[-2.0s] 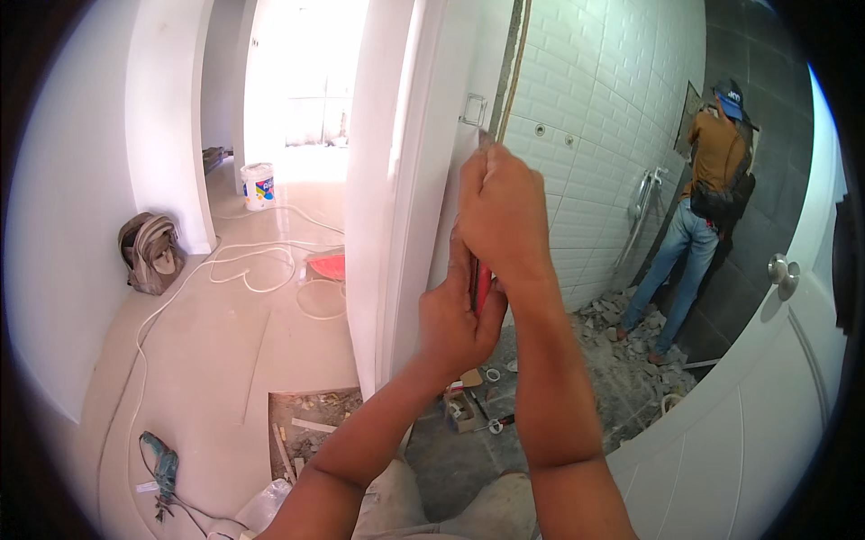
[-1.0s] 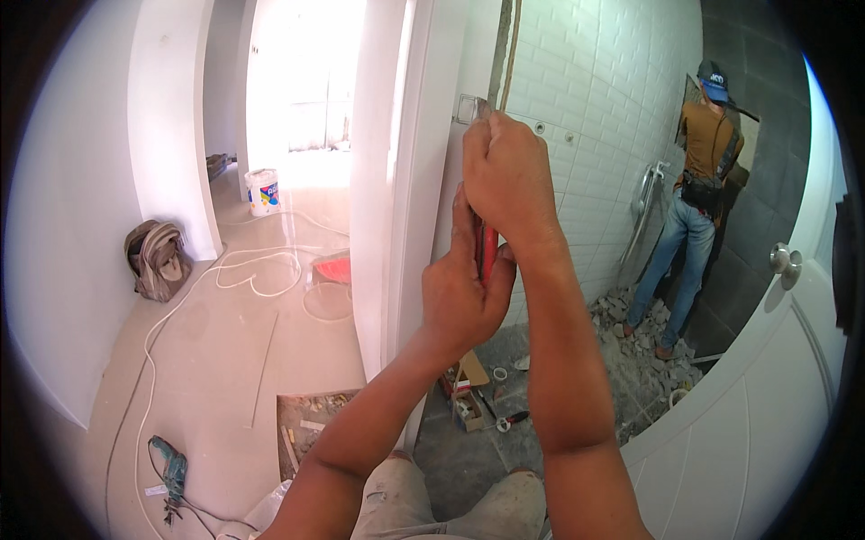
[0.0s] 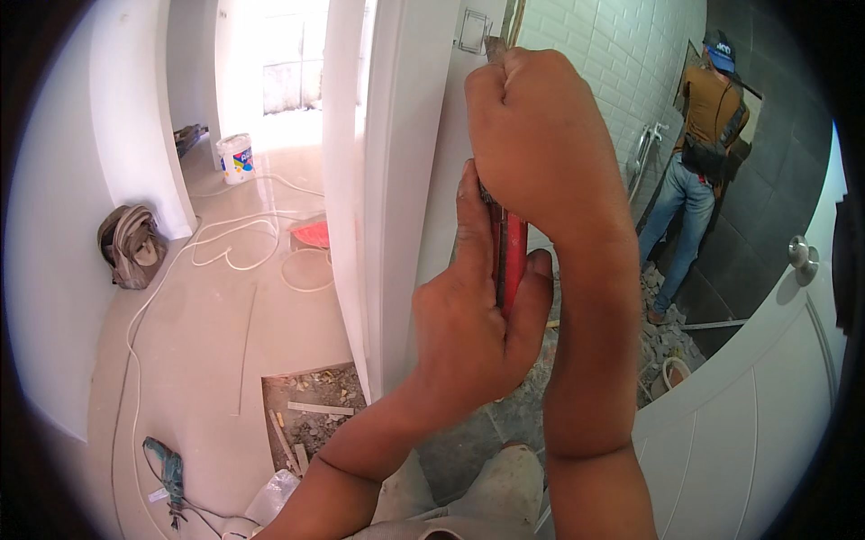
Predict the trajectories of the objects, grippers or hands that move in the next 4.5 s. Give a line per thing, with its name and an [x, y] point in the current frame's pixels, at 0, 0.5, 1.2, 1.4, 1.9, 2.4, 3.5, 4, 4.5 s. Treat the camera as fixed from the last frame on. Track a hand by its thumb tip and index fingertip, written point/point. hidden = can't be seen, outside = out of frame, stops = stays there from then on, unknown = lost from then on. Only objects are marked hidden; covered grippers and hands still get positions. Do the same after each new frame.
red utility knife: [506, 192] [485, 192] [489, 170] [489, 166] [494, 169] [500, 164] [497, 211] [467, 173] [463, 169]
left hand: [534, 264]/[457, 169] [501, 252]/[442, 172] [511, 228]/[442, 139] [513, 229]/[443, 139] [518, 232]/[446, 137] [526, 228]/[445, 133] [522, 263]/[448, 172] [485, 222]/[421, 133] [481, 220]/[420, 134]
right hand: [480, 76]/[495, 112] [472, 89]/[475, 125] [472, 57]/[471, 91] [474, 58]/[474, 91] [480, 51]/[476, 90] [480, 55]/[477, 95] [471, 97]/[473, 124] [457, 58]/[450, 93] [456, 57]/[450, 94]

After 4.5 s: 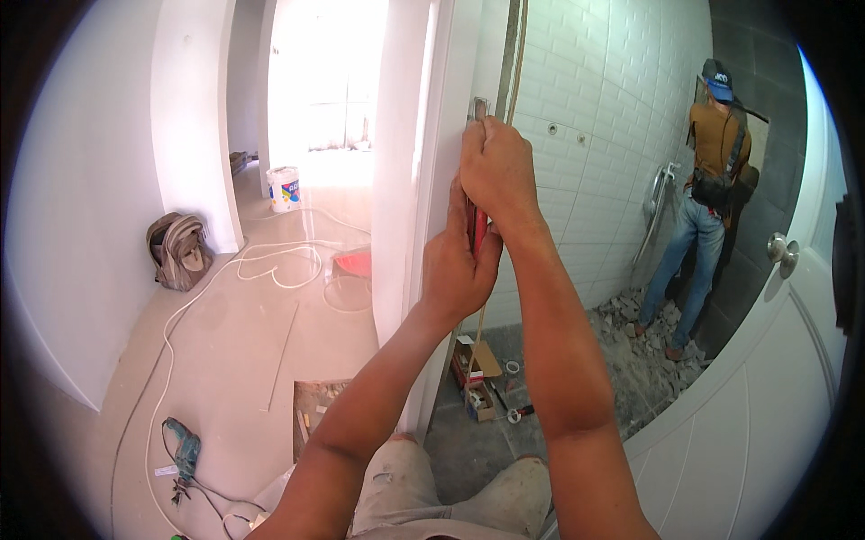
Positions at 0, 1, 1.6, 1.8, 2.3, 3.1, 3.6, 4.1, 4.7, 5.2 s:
red utility knife: [478, 196] [489, 197] [476, 208] [473, 207] [471, 208] [482, 213] [518, 207] [561, 152] [544, 139] [544, 132]
left hand: [490, 230]/[451, 172] [506, 235]/[458, 173] [490, 246]/[453, 191] [488, 243]/[451, 189] [490, 246]/[449, 189] [505, 253]/[452, 193] [517, 270]/[480, 205] [488, 153]/[404, 122] [484, 163]/[404, 127] [478, 158]/[408, 133]
right hand: [474, 122]/[471, 146] [473, 125]/[480, 157] [468, 139]/[471, 169] [459, 143]/[462, 162] [464, 144]/[470, 168] [467, 140]/[475, 168] [507, 161]/[509, 179] [516, 140]/[534, 146] [511, 141]/[513, 131] [511, 132]/[516, 126]

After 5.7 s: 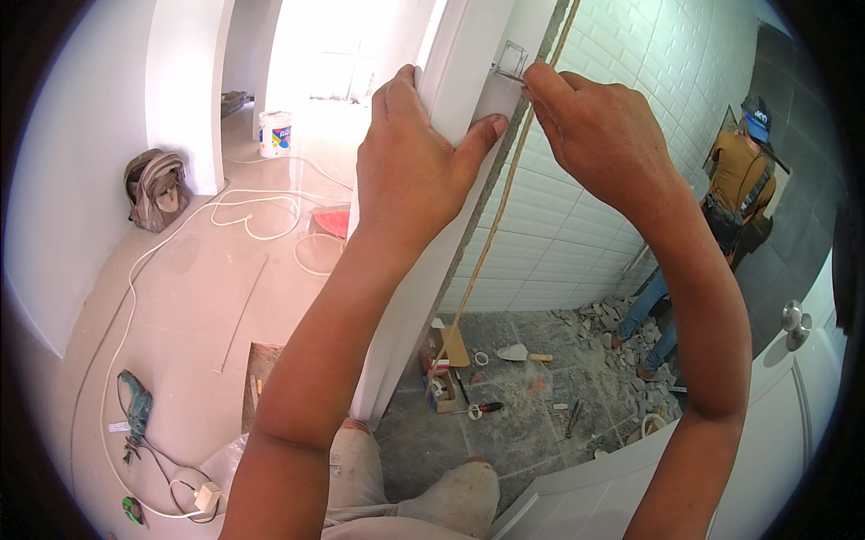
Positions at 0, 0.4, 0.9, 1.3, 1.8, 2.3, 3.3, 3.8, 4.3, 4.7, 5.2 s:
red utility knife: [584, 119] [590, 116] [595, 119] [592, 122] [604, 126] [606, 129] [590, 121] [587, 119] [591, 119] [597, 124] [602, 122]
right hand: [543, 101]/[543, 92] [544, 100]/[552, 102] [538, 102]/[553, 107] [535, 102]/[551, 105] [544, 106]/[566, 112] [550, 108]/[571, 113] [529, 103]/[546, 104] [527, 100]/[547, 102] [536, 105]/[554, 106] [542, 109]/[561, 109] [549, 107]/[566, 106]

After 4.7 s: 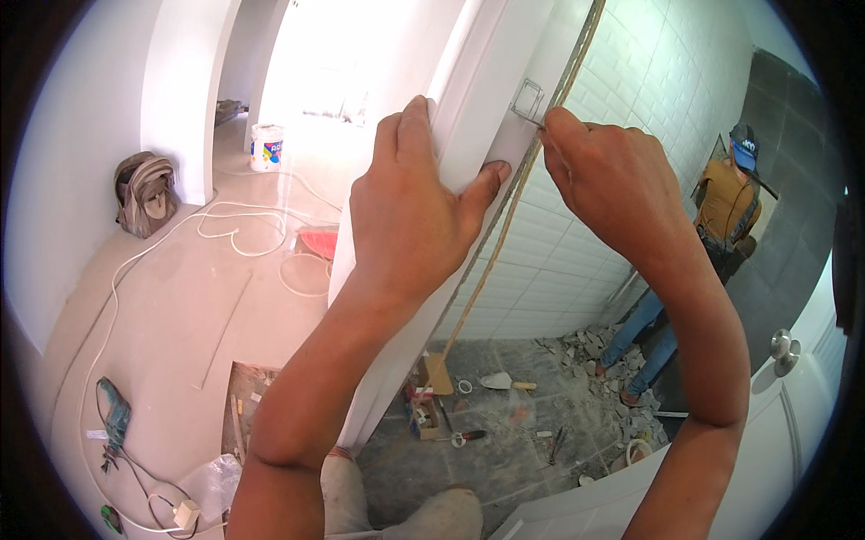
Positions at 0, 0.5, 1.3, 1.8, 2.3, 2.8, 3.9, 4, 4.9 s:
red utility knife: [603, 165] [608, 163] [611, 133] [611, 129] [612, 134] [621, 140] [607, 142] [605, 141] [611, 124]
right hand: [549, 148]/[568, 148] [556, 146]/[573, 146] [556, 113]/[577, 121] [552, 109]/[572, 118] [561, 114]/[580, 123] [570, 115]/[589, 128] [553, 118]/[571, 126] [553, 119]/[572, 127] [563, 103]/[577, 107]

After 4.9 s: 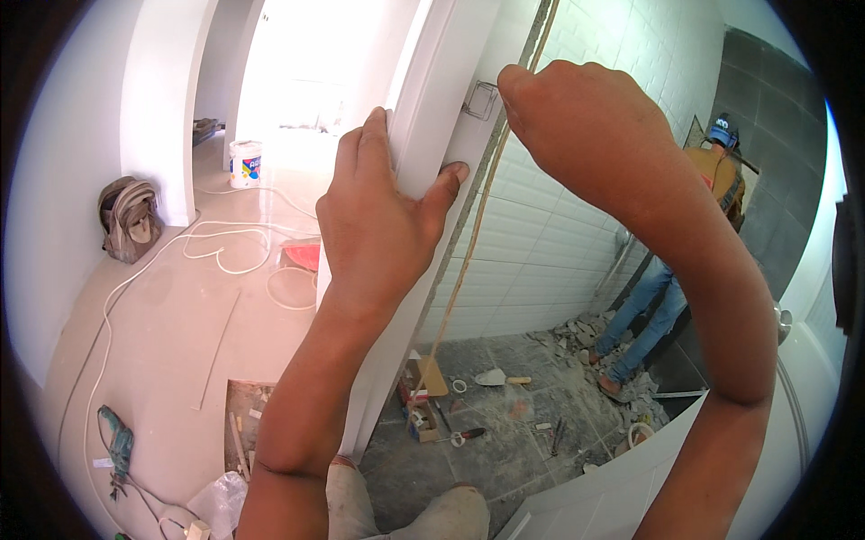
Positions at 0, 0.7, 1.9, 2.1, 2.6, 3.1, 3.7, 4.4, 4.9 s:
red utility knife: [573, 115] [579, 107] [584, 106] [585, 93] [589, 97] [584, 94] [586, 108] [580, 110] [663, 205]
left hand: [454, 170]/[381, 115] [456, 171]/[386, 115] [463, 170]/[391, 108] [459, 164]/[399, 110] [457, 164]/[401, 106] [451, 165]/[397, 111] [458, 171]/[400, 107] [451, 167]/[388, 108] [447, 176]/[385, 115]
right hand: [523, 99]/[538, 101] [527, 93]/[543, 97] [526, 90]/[536, 84] [553, 99]/[578, 96] [554, 103]/[574, 104] [548, 103]/[563, 95] [534, 103]/[551, 97] [522, 95]/[540, 93] [603, 173]/[623, 186]

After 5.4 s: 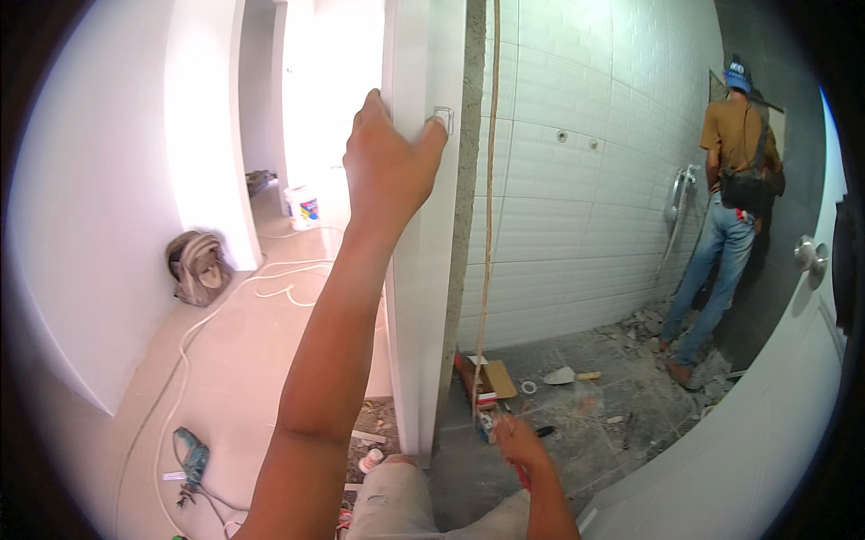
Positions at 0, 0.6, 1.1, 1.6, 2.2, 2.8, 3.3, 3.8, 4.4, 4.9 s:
red utility knife: [518, 463] [477, 435] [501, 238] [502, 224] [515, 220] [454, 238] [403, 255] [418, 356] [295, 539] outside
left hand: [437, 121]/[391, 107] [428, 135]/[377, 106] [473, 267]/[443, 224] [480, 220]/[518, 248] [495, 215]/[538, 250] [479, 212]/[490, 232] [461, 196]/[472, 209] [434, 373]/[427, 354] outside outside
right hand: [495, 422]/[494, 431] [494, 395]/[485, 397] [483, 165]/[485, 189] [480, 140]/[484, 166] [477, 127]/[490, 160] unknown

